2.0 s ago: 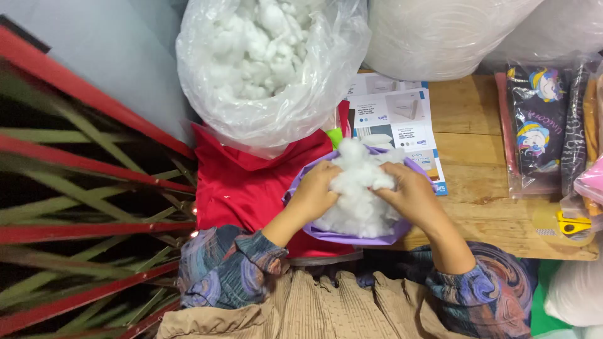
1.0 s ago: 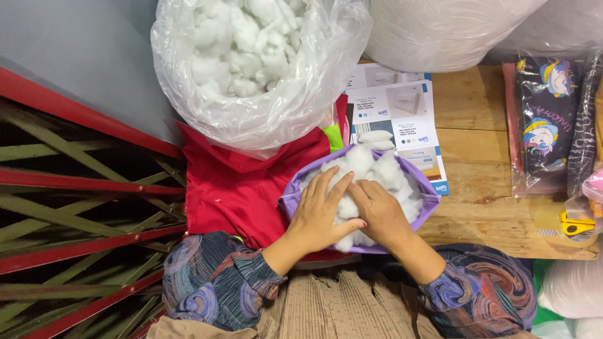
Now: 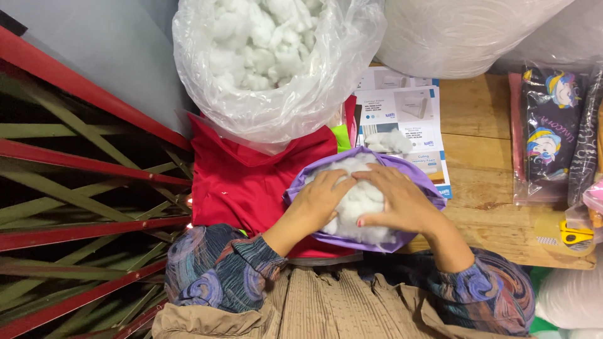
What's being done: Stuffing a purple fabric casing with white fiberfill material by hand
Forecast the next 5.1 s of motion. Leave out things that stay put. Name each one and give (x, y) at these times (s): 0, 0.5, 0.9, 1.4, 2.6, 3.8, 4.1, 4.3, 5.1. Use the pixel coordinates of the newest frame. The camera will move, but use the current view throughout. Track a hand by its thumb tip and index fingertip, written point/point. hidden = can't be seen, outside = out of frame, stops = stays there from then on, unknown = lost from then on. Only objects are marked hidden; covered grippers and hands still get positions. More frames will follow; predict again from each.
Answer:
purple fabric casing: (365, 200) (363, 201) (362, 199) (361, 199) (382, 201) (359, 204) (361, 203) (362, 202) (365, 200)
wad of white fiberfill: (359, 200) (362, 199) (362, 196) (359, 196) (373, 198) (362, 201) stops
left hand: (331, 213)/(354, 179) (317, 199)/(334, 175) (335, 199)/(358, 167) (362, 201)/(372, 179) (381, 130)/(379, 127) (344, 219)/(350, 197) (345, 220)/(357, 203) (346, 219)/(354, 202) (371, 226)/(364, 174)
right hand: (357, 227)/(356, 176) (399, 213)/(386, 181) (397, 204)/(381, 181) (380, 216)/(371, 182) (404, 142)/(403, 126) (356, 214)/(355, 190) (367, 212)/(363, 181) (362, 202)/(353, 188) (363, 228)/(363, 178)

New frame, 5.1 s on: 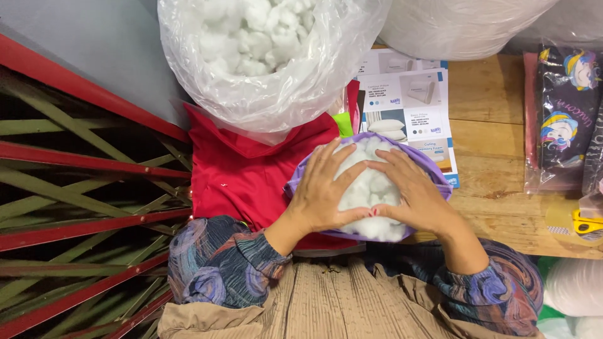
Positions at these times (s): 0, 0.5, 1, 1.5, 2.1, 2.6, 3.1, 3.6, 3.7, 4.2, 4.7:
left hand: (375, 214)/(368, 160) (342, 208)/(347, 161) (329, 198)/(341, 167) (327, 193)/(336, 167) (352, 205)/(351, 157) (352, 203)/(344, 161) (339, 204)/(344, 164) (356, 218)/(351, 157) (352, 215)/(349, 155) (343, 192)/(346, 158) (347, 216)/(353, 155)
right hand: (367, 216)/(367, 165) (364, 214)/(365, 164) (370, 205)/(361, 172) (388, 199)/(373, 162) (350, 207)/(350, 167) (364, 201)/(357, 165) (358, 198)/(362, 151) (355, 200)/(357, 159) (355, 203)/(353, 159) (357, 215)/(345, 168) (387, 194)/(369, 161)

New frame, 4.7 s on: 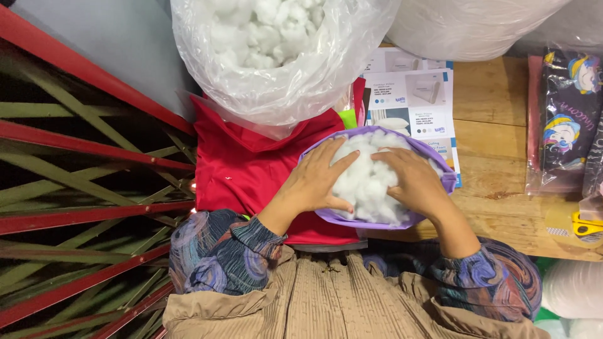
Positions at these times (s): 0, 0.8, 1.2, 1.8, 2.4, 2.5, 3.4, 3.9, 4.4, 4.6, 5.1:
purple fabric casing: (375, 179) (375, 177) (375, 180) (372, 177) (373, 177) (373, 177) (367, 179) (365, 176) (369, 179) (378, 180) (364, 173)
left hand: (351, 212)/(358, 151) (341, 186)/(354, 145) (334, 180)/(345, 168) (346, 177)/(348, 165) (324, 169)/(330, 161) (331, 169)/(333, 158) (355, 200)/(350, 154) (352, 198)/(341, 154) (364, 190)/(357, 144) (367, 200)/(365, 150) (388, 202)/(388, 157)
right hand: (390, 191)/(373, 158) (363, 194)/(357, 164) (352, 203)/(357, 163) (344, 193)/(346, 179) (359, 186)/(354, 168) (363, 190)/(356, 168) (356, 190)/(357, 157) (355, 182)/(354, 154) (370, 182)/(367, 151) (385, 188)/(385, 153) (416, 194)/(412, 154)

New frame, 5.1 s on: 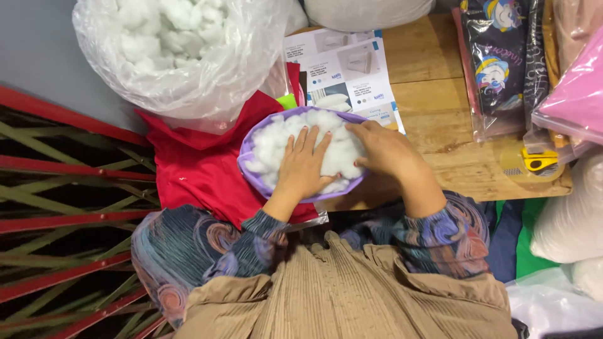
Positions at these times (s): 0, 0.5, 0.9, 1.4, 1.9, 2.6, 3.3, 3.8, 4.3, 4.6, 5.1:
purple fabric casing: (307, 154) (326, 160) (321, 160) (330, 172) (318, 168) (303, 163) (312, 160) (308, 164) (315, 164) (318, 163) (308, 163)
wad of white fiberfill: (306, 151) (323, 160) (312, 153) (328, 170) (315, 166) (297, 162) (309, 155) (311, 158) (315, 163) (315, 163) (306, 163)
left hand: (337, 178)/(328, 135) (364, 170)/(356, 133) (358, 159)/(355, 142) (321, 167)/(312, 133) (303, 177)/(295, 147) (258, 148)/(261, 129) (247, 159)/(251, 156) (246, 155)/(249, 149) (312, 171)/(298, 134) (293, 166)/(291, 145) (290, 162)/(286, 135)
right hand: (360, 164)/(350, 127) (395, 137)/(395, 113) (393, 130)/(397, 129) (333, 163)/(333, 137) (318, 176)/(313, 148) (290, 186)/(283, 148) (270, 191)/(252, 160) (281, 196)/(256, 174) (306, 165)/(307, 136) (314, 164)/(309, 146) (312, 156)/(307, 131)

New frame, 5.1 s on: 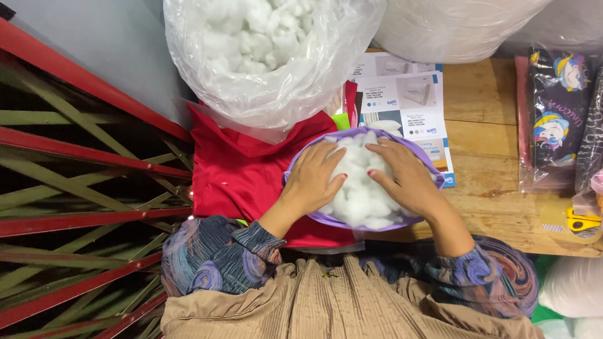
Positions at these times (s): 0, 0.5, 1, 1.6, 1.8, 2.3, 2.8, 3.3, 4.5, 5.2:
left hand: (345, 176)/(345, 149) (349, 212)/(349, 157) (336, 187)/(324, 174) (381, 217)/(374, 156) (363, 201)/(351, 152) (359, 195)/(341, 158) (356, 209)/(351, 159) (350, 206)/(345, 157) (356, 204)/(350, 153) (351, 205)/(339, 159)
right hand: (370, 173)/(366, 148) (358, 210)/(353, 162) (383, 186)/(379, 164) (378, 199)/(366, 151) (371, 164)/(368, 139) (358, 171)/(355, 152) (361, 209)/(359, 164) (366, 211)/(358, 163) (404, 210)/(384, 153) (360, 182)/(362, 156)

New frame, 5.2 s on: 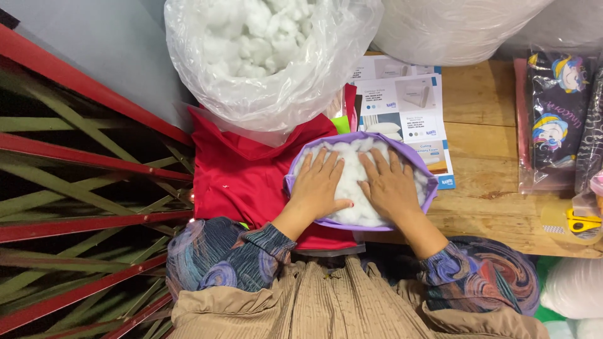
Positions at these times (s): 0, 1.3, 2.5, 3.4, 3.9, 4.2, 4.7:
wad of white fiberfill: (358, 182) (361, 182) (358, 183) (363, 180) (366, 178) (374, 177) (383, 174)
left hand: (352, 206)/(340, 160) (352, 218)/(347, 160) (382, 216)/(384, 183) (362, 187)/(367, 164) (315, 162)/(308, 157) (308, 159)/(312, 161) (318, 161)/(316, 168)
right hand: (361, 183)/(363, 157) (356, 188)/(356, 160) (406, 158)/(408, 150) (372, 166)/(372, 150) (337, 197)/(326, 170) (339, 200)/(340, 169) (348, 192)/(353, 163)

